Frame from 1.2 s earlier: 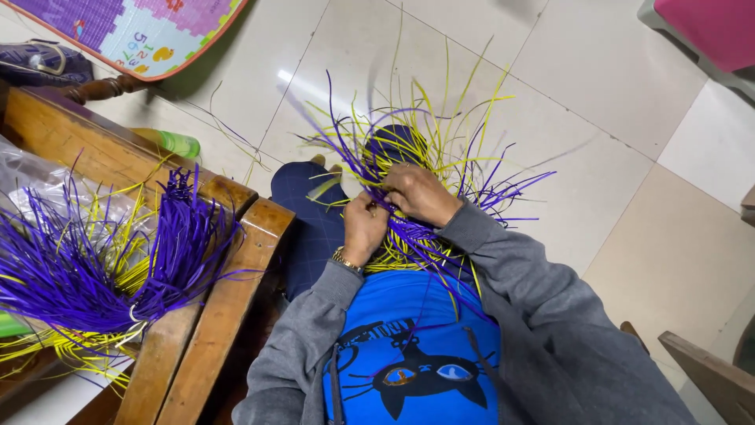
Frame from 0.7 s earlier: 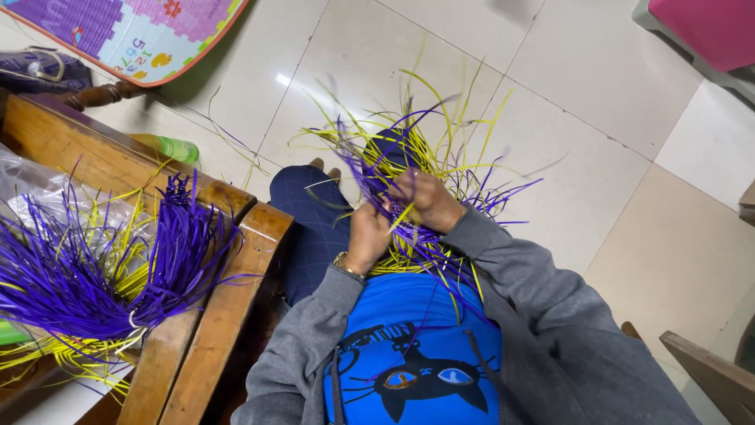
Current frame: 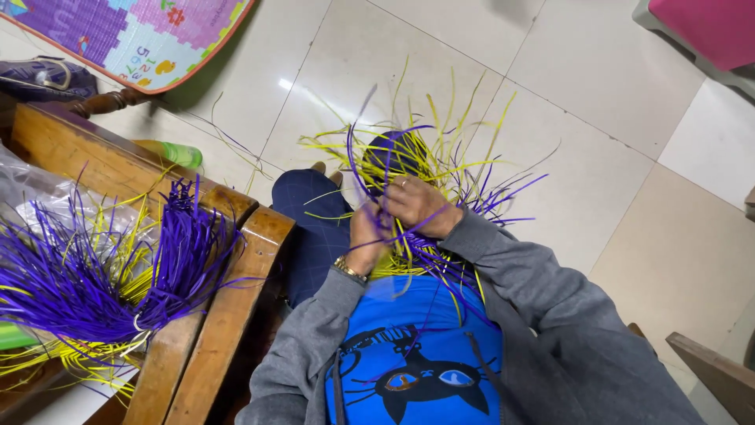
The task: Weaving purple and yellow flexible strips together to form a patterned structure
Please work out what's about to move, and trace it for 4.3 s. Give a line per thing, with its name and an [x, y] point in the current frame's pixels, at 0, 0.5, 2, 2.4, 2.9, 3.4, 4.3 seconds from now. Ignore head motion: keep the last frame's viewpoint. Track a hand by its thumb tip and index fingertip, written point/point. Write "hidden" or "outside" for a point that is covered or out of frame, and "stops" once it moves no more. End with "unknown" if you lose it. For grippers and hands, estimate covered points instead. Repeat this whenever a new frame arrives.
left hand: [382, 199]/[380, 212] [390, 203]/[390, 212] [387, 208]/[392, 215] [389, 211]/[391, 212] [389, 207]/[387, 215] [386, 198]/[384, 202] [391, 192]/[389, 195]
right hand: [381, 206]/[388, 206] [392, 215]/[386, 209] [407, 216]/[399, 215] [386, 212]/[379, 212] [389, 203]/[388, 204] [408, 203]/[404, 196] [371, 174]/[364, 171]

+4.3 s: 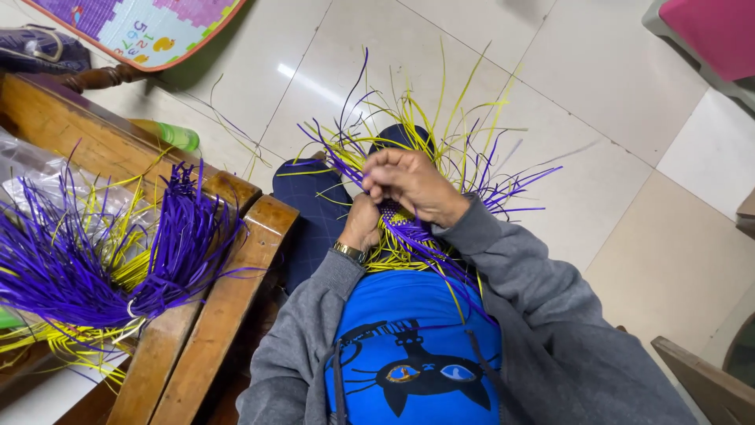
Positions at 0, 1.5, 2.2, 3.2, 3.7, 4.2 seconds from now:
purple and yellow woven strip piece: [406, 215] [411, 196] [409, 200] [416, 198] [414, 205] [413, 198]
left hand: [391, 187]/[389, 190] [392, 184]/[391, 192] [367, 203]/[380, 194] [399, 186]/[399, 186] [403, 184]/[395, 191] unknown
right hand: [374, 169]/[366, 166] [398, 216]/[400, 218] [365, 192]/[350, 188] [411, 235]/[400, 247] [418, 196]/[415, 193] [411, 199]/[420, 199]

